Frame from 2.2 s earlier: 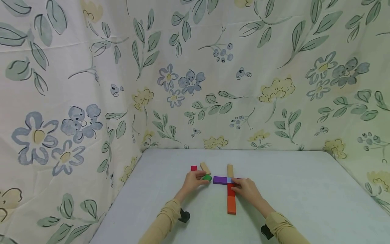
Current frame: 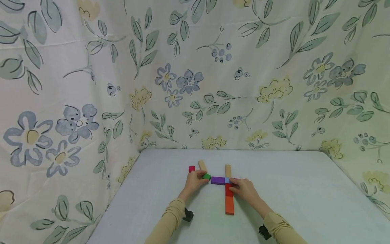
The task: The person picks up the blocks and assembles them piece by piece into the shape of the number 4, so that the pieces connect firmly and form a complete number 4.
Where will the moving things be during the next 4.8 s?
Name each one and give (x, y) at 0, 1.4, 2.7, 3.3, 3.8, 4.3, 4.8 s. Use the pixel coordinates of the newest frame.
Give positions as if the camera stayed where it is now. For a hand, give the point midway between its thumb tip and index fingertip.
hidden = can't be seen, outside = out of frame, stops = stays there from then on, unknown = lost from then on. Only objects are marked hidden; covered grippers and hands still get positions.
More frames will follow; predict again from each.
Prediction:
left hand: (207, 178) (207, 178) (207, 174) (199, 161) (203, 164) stops

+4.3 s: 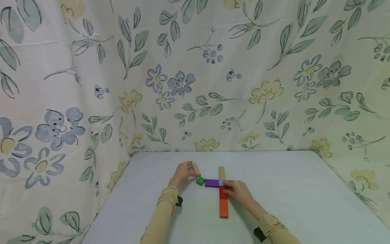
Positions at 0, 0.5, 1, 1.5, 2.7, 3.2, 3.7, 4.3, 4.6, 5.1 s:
long natural wood block: (196, 169) (196, 169) (196, 169) (196, 169) (201, 159) (204, 166) (205, 168) stops
left hand: (195, 169) (195, 170) (195, 170) (195, 170) (201, 160) (204, 166) (204, 169) stops

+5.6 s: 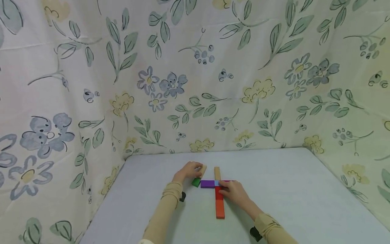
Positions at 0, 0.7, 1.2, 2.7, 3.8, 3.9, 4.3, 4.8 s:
left hand: (202, 171) (202, 172) (205, 166) (201, 167) (178, 167) (178, 169) (179, 175) (179, 175)

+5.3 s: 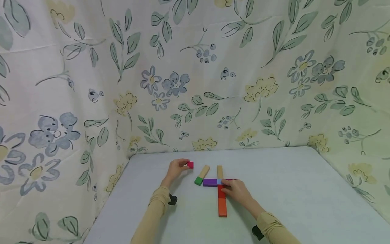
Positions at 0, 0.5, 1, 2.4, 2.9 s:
small red cube: (190, 165) (203, 157) (207, 160) (209, 163) (209, 164)
left hand: (189, 165) (200, 157) (205, 160) (207, 163) (207, 163)

